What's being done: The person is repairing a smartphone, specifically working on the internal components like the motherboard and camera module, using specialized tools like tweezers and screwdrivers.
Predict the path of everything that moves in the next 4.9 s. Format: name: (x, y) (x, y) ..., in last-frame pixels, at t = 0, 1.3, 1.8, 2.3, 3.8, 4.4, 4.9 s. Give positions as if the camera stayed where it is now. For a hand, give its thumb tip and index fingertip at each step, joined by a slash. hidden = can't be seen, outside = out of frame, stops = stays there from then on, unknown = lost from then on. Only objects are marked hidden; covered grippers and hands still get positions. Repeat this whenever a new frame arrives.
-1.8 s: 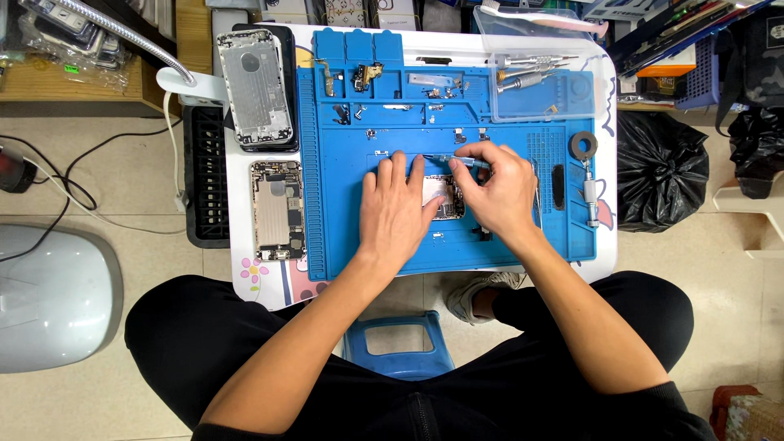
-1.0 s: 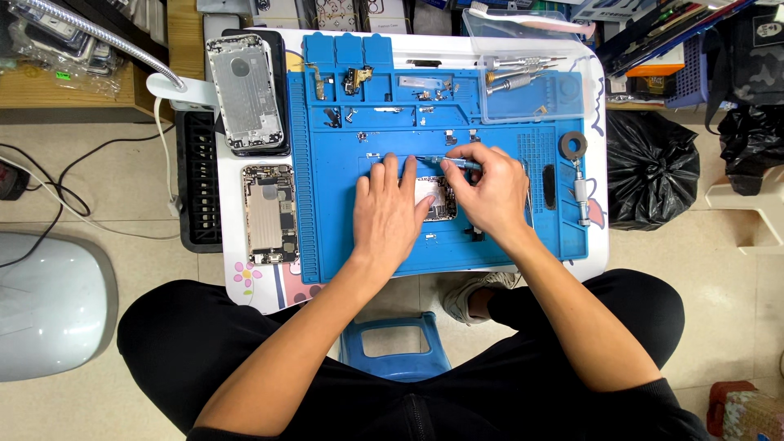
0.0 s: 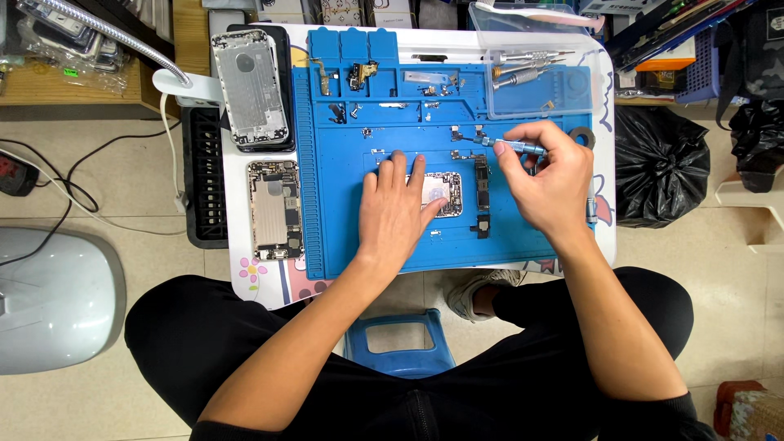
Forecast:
blue precision screwdriver: (510, 145) (483, 168) hidden hidden (469, 173) hidden hidden
left hand: (447, 202)/(418, 161) (448, 215)/(446, 191) stops
right hand: (503, 144)/(506, 137) (477, 164)/(481, 169) (467, 171)/(462, 163) (474, 159)/(507, 173) (465, 174)/(465, 167) (461, 168)/(484, 168) (462, 171)/(463, 161)

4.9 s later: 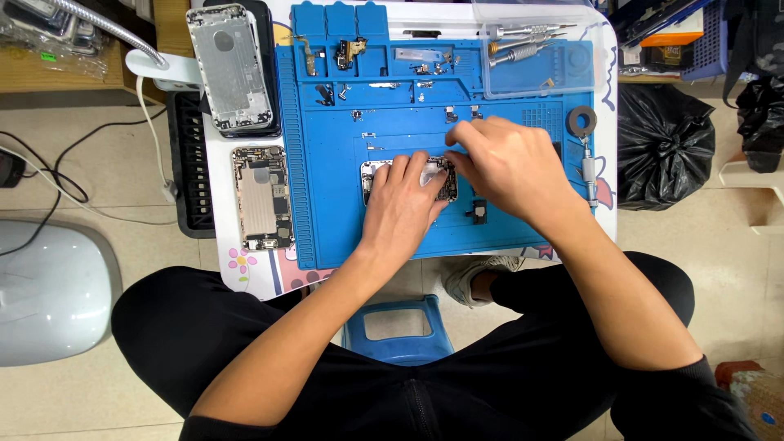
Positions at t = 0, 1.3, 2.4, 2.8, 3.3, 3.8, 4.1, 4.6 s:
right hand: (457, 154)/(457, 143) (449, 142)/(452, 137) (457, 151)/(458, 136) (452, 150)/(468, 143) (464, 153)/(475, 149) (467, 155)/(462, 153) (460, 162)/(450, 149) (457, 163)/(457, 137)

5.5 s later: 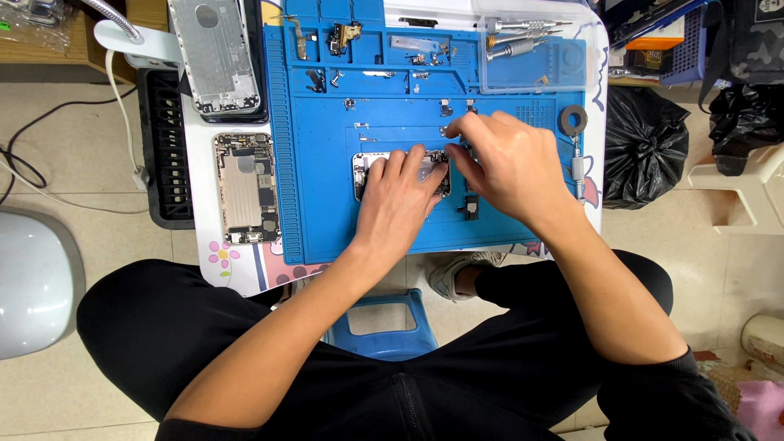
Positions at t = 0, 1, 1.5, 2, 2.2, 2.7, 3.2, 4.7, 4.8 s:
blue precision screwdriver: (466, 146) (466, 145) (466, 146) (463, 148) (465, 145) (493, 129) (443, 130) (433, 138) (434, 138)
left hand: (437, 197)/(442, 171) (436, 198)/(440, 170) (435, 197)/(438, 168) (435, 200)/(438, 170) (434, 198)/(438, 170) (435, 198)/(434, 167) (422, 172)/(393, 142) (413, 181)/(389, 136) (413, 179)/(388, 134)
right hand: (456, 145)/(452, 131) (456, 147)/(454, 131) (454, 145)/(455, 135) (452, 153)/(454, 133) (454, 151)/(452, 134) (477, 122)/(489, 116) (447, 133)/(444, 129) (436, 136)/(434, 138) (437, 136)/(433, 138)

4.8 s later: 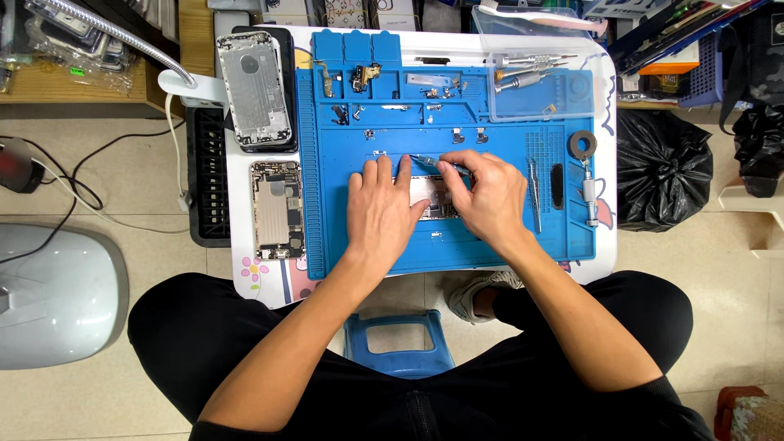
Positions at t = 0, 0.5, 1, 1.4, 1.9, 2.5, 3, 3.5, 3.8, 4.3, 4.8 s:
blue precision screwdriver: (446, 164) (450, 167) (492, 149) (519, 141) (515, 142) (510, 146) stops
right hand: (448, 162)/(445, 164) (451, 165)/(449, 164) (492, 144)/(482, 143) (513, 133)/(504, 134) (512, 134)/(502, 136) (509, 137)/(499, 138) stops

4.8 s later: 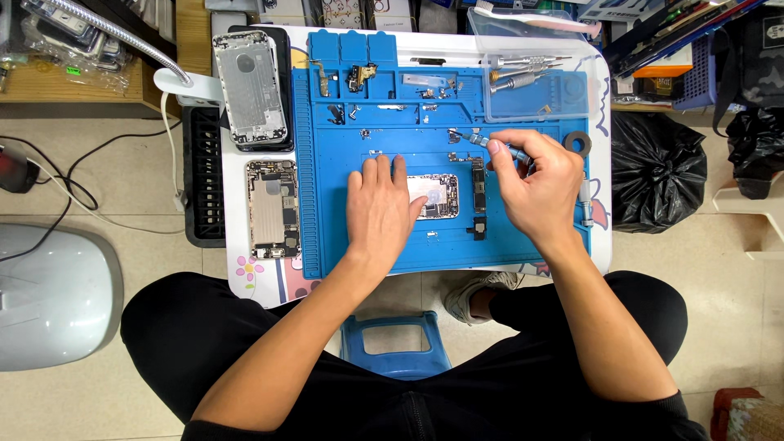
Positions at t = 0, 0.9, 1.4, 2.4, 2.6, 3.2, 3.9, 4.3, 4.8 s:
blue precision screwdriver: (500, 146) (621, 169) (581, 186) (571, 190) stops
metal tweezers: hidden (530, 194) (530, 194) (512, 186) (489, 192) (485, 191) (476, 156) (431, 139) (437, 138)
tiny silver phone bracket: hidden hidden hidden hidden hidden hidden (438, 154) (398, 147) (404, 143)
left hand: (425, 201)/(397, 163) (437, 207)/(421, 183) (438, 211)/(437, 191) (438, 213)/(442, 193) (438, 211)/(442, 192) (438, 212)/(442, 192) (440, 222)/(440, 193) (446, 227)/(435, 193) (447, 230)/(435, 192)
right hand: (497, 139)/(491, 140) (620, 169)/(618, 159) (577, 194)/(586, 190) (504, 190)/(504, 188) (492, 194)/(489, 196) (486, 191)/(480, 194) (480, 153)/(473, 155) (436, 139)/(434, 135) (443, 140)/(439, 137)

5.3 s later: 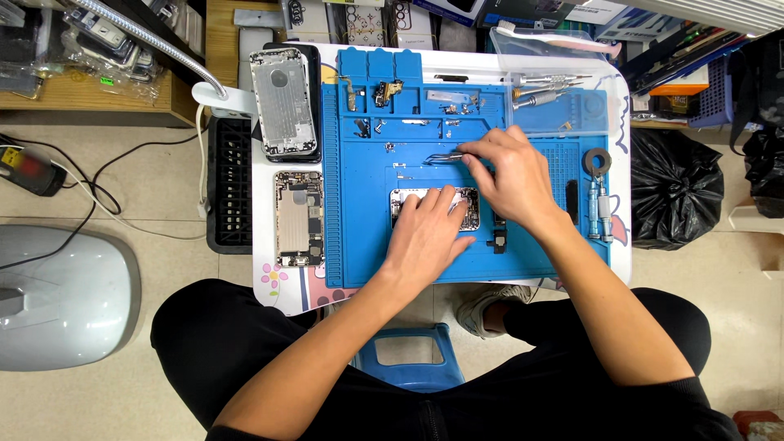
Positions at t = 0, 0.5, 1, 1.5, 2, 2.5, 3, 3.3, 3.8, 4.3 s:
left hand: (470, 241)/(460, 208) (424, 184)/(418, 161) (424, 195)/(415, 163) (415, 197)/(413, 161) (413, 195)/(409, 159) (411, 197)/(407, 163) (413, 199)/(408, 165) (416, 199)/(410, 164) (421, 199)/(417, 166) (426, 198)/(418, 166)

